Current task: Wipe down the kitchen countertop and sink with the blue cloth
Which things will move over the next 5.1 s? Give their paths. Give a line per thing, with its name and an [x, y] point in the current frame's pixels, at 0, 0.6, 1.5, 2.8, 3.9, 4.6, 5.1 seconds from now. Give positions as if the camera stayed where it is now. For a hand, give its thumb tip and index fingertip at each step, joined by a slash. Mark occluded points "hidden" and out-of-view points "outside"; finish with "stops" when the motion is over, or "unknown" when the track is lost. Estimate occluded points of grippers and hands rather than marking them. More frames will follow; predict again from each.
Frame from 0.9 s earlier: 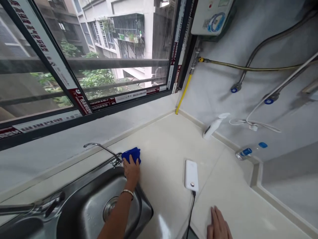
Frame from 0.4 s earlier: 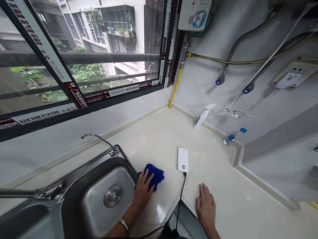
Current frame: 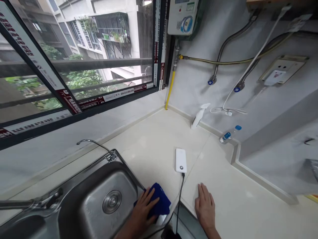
blue cloth: [157, 200] [157, 166] [153, 204] [154, 197] hidden outside [131, 228]
left hand: [151, 213]/[159, 198] [156, 172]/[157, 164] [148, 215]/[154, 201] [156, 207]/[155, 192] unknown
right hand: [199, 198]/[199, 185] [200, 198]/[199, 185] [201, 199]/[200, 187] [201, 202]/[202, 189] stops

